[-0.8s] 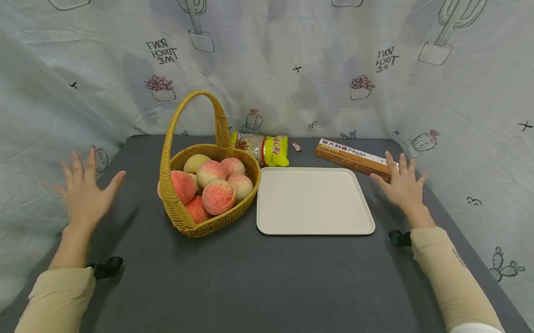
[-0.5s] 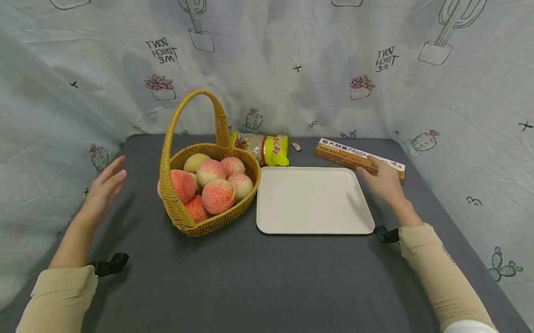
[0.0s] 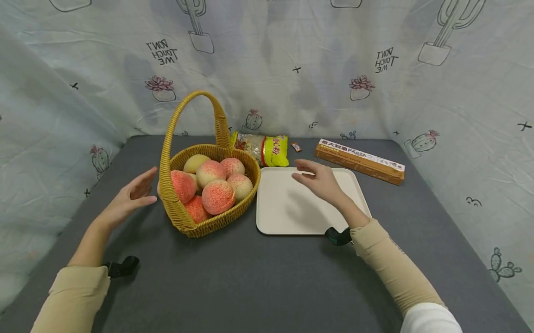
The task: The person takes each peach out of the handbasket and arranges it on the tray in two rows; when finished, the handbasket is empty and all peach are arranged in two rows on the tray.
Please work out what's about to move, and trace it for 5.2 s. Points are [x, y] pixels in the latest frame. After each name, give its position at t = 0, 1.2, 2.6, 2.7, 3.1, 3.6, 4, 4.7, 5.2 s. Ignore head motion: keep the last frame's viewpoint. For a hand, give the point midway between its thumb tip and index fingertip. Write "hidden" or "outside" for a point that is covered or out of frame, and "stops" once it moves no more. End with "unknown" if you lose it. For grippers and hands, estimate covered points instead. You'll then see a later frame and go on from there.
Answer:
red-pink peach: [179, 187] [178, 187] [201, 160] [206, 157] [226, 152] [250, 150] [267, 152] [274, 164] [272, 170]
left hand: [150, 182] [161, 186] stops
right hand: [292, 168] [173, 176] [195, 157] [202, 153] [221, 146] [246, 145] [265, 147] [272, 160] [269, 165]

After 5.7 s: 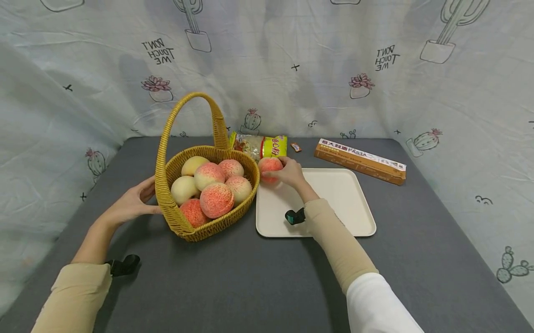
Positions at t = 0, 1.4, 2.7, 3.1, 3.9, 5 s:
red speckled peach: [217, 200] [217, 200] [217, 200] [217, 199] [217, 200] [247, 185]
right hand: [267, 166] [271, 166] [225, 188] [213, 196] [212, 198] [247, 184]

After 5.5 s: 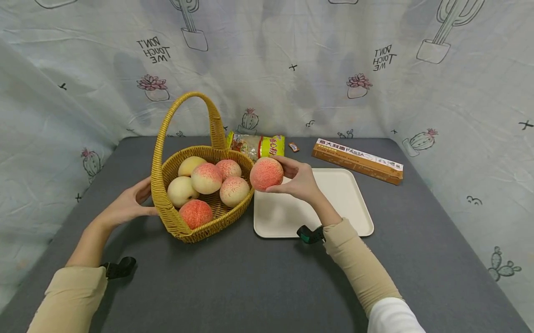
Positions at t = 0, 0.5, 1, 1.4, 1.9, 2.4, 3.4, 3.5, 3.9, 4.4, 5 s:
red speckled peach: [266, 175] [283, 171] [289, 173] [289, 178] [294, 177] [300, 176] [291, 173] stops
right hand: [266, 173] [282, 170] [289, 171] [289, 175] [295, 170] [302, 173] [289, 160] [285, 158] [241, 159] [206, 167] [197, 176]

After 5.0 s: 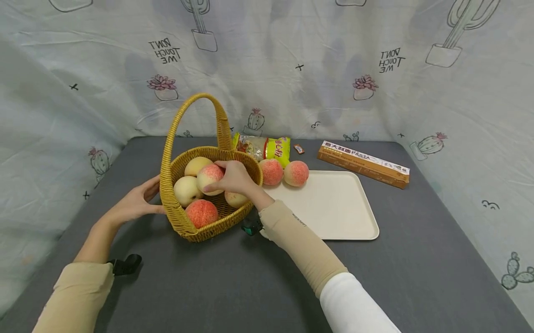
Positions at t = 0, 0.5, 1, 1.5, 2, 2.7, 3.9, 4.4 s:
cream peach with pink blush: [211, 179] [212, 181] [225, 174] [244, 175] [264, 178] [292, 178] [327, 170] [326, 172]
right hand: [204, 175] [205, 177] [220, 171] [240, 172] [260, 176] [289, 176] [326, 166] [326, 168]

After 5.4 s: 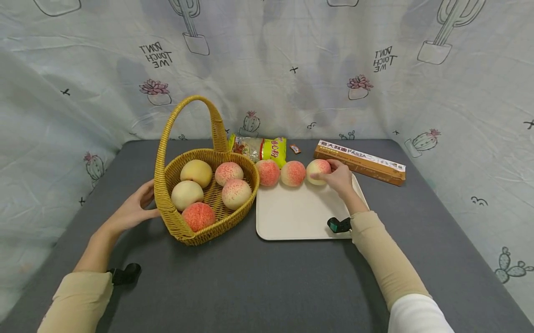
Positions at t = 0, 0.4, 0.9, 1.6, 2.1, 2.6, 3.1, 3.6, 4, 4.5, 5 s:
pale pink speckled peach: [237, 194] [237, 194] [237, 194] [237, 194] [237, 194] [237, 194] [235, 195] [234, 194] [230, 193] [235, 187] [255, 177]
right hand: [317, 168] [319, 170] [319, 172] [318, 170] [314, 162] [257, 166] [228, 199] [228, 198] [223, 189] [232, 183] [255, 174]

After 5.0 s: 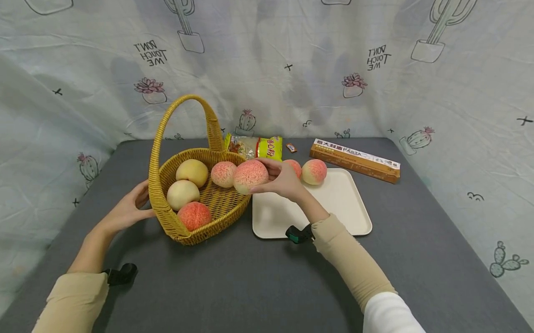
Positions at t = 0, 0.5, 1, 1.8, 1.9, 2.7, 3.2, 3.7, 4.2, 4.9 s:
pale pink speckled peach: [250, 178] [275, 175] [302, 173] [335, 166] [338, 164] [343, 172] stops
right hand: [250, 174] [276, 173] [304, 171] [338, 163] [341, 161] [345, 168] [347, 173] [345, 171] [343, 160] [273, 175]

